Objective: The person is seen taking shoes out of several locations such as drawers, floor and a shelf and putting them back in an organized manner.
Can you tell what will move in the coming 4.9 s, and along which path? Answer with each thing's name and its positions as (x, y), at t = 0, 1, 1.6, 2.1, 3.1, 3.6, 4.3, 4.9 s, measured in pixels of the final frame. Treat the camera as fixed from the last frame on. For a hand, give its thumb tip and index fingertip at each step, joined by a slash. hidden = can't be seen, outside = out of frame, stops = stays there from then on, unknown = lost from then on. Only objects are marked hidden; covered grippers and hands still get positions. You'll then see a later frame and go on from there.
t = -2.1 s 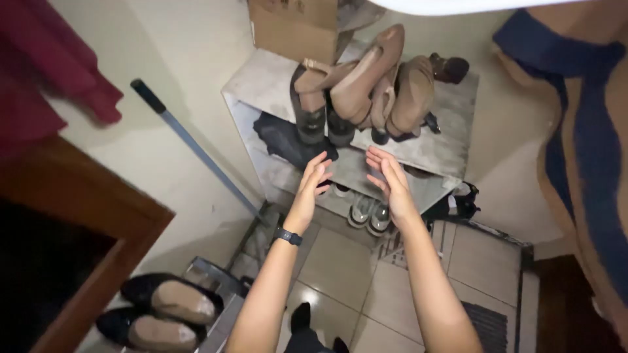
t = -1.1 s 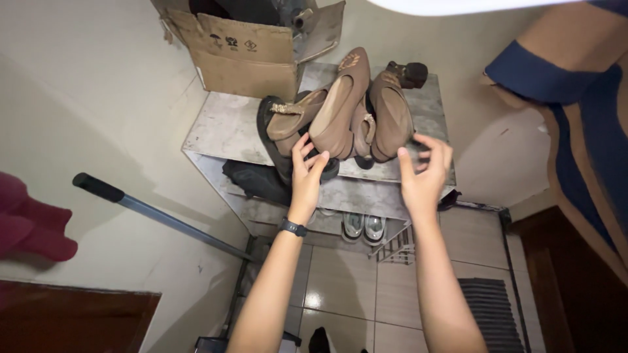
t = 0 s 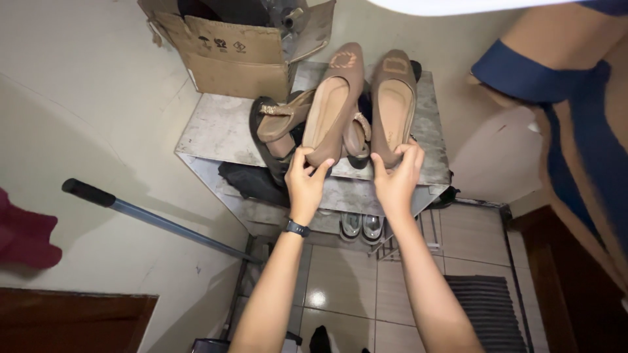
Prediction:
tan buckle flat (left shoe): (333, 108) (362, 241) outside outside hidden hidden outside outside
tan buckle flat (right shoe): (394, 108) (398, 196) (312, 317) outside outside outside outside outside
left hand: (330, 159)/(315, 153) (341, 260)/(326, 261) outside outside outside unknown
right hand: (374, 156)/(398, 151) (385, 242)/(409, 235) (322, 352)/(345, 338) outside outside outside outside outside

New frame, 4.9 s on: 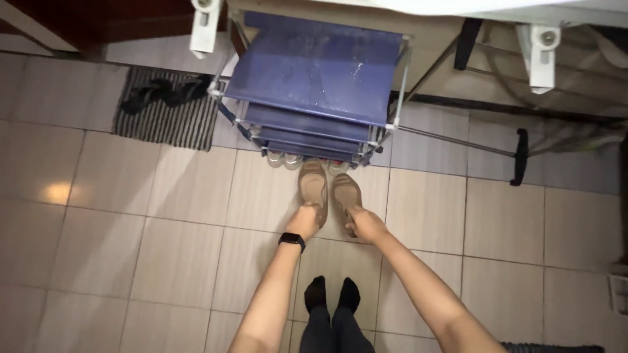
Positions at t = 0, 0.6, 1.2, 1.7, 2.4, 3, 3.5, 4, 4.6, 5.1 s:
tan buckle flat (left shoe): (313, 189) (321, 171) (325, 162) (323, 157) (328, 152) (326, 149) (330, 152) (330, 152) hidden hidden
tan buckle flat (right shoe): (345, 199) (346, 175) (350, 166) (348, 161) (350, 155) (348, 154) (351, 155) (351, 155) hidden hidden
left hand: (319, 218)/(321, 210) (317, 195)/(323, 193) (322, 187)/(328, 182) (321, 181)/(325, 175) (329, 159)/(330, 158) (331, 155)/(332, 152) (338, 186)/(330, 158) (376, 217)/(362, 187) (600, 232)/(596, 168) outside
right hand: (348, 226)/(349, 215) (350, 193)/(348, 192) (350, 195)/(346, 186) (352, 185)/(347, 179) (349, 165)/(347, 160) (350, 167)/(348, 154) (347, 178)/(355, 159) (399, 203)/(416, 185) outside outside

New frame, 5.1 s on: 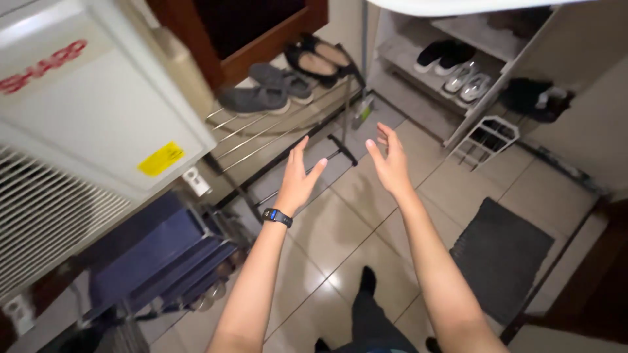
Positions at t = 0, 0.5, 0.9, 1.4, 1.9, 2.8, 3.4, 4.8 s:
left hand: (325, 161)/(305, 136) (389, 107)/(372, 86) (425, 56)/(412, 38) outside outside outside outside outside
right hand: (368, 142)/(381, 124) (437, 102)/(444, 91) (467, 50)/(473, 42) outside outside outside outside outside

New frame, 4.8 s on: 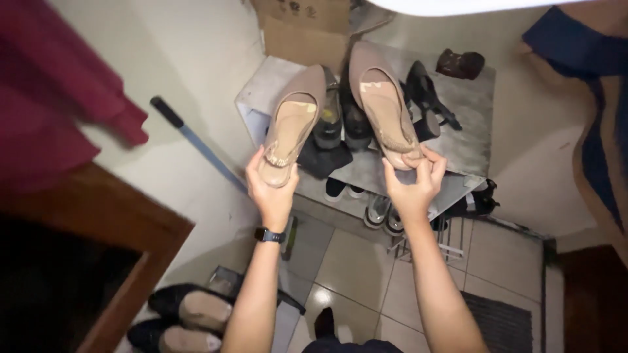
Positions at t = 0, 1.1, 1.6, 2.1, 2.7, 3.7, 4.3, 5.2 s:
beige slingback heel (left shoe): (294, 123) (208, 299) outside outside outside hidden hidden outside
beige slingback heel (right shoe): (383, 106) (283, 222) (212, 347) outside outside hidden hidden outside
left hand: (295, 166)/(260, 148) (239, 330)/(190, 342) outside outside outside unknown
right hand: (387, 160)/(407, 163) (318, 254)/(335, 247) outside/(285, 346) outside outside outside outside outside

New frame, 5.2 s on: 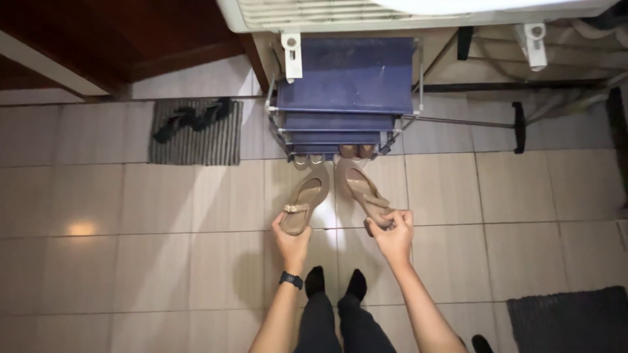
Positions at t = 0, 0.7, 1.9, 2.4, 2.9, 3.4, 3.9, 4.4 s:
beige slingback heel (left shoe): (305, 199) (312, 184) (302, 152) (302, 150) (301, 150) (299, 151) (299, 144) (299, 144)
beige slingback heel (right shoe): (364, 192) (342, 179) (333, 149) (327, 147) (327, 147) (327, 149) (322, 144) (322, 144)
left hand: (307, 226)/(283, 213) (319, 195)/(299, 187) (309, 149)/(292, 144) (309, 145)/(292, 142) (309, 144)/(292, 140) (311, 151)/(287, 142) (304, 173)/(288, 169) (320, 198)/(317, 200)
right hand: (368, 220)/(384, 221) (337, 194)/(348, 194) (318, 144)/(326, 147) (313, 142)/(323, 143) (314, 145)/(323, 144) (317, 149)/(324, 144) (325, 173)/(335, 163) (369, 185)/(376, 197)

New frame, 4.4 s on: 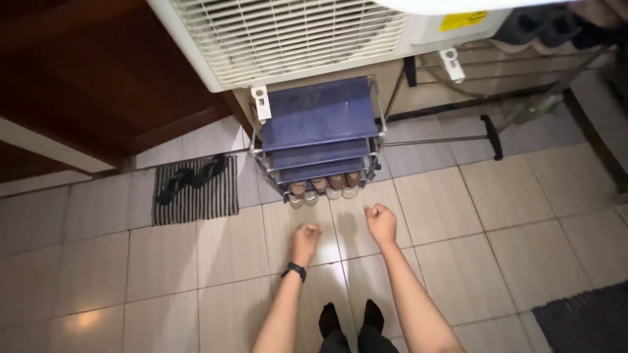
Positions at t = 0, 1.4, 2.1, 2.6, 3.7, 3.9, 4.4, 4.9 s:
left hand: (320, 227)/(318, 230) outside/(609, 130) outside outside outside outside outside outside
right hand: (365, 208)/(374, 218) outside outside outside outside outside outside outside

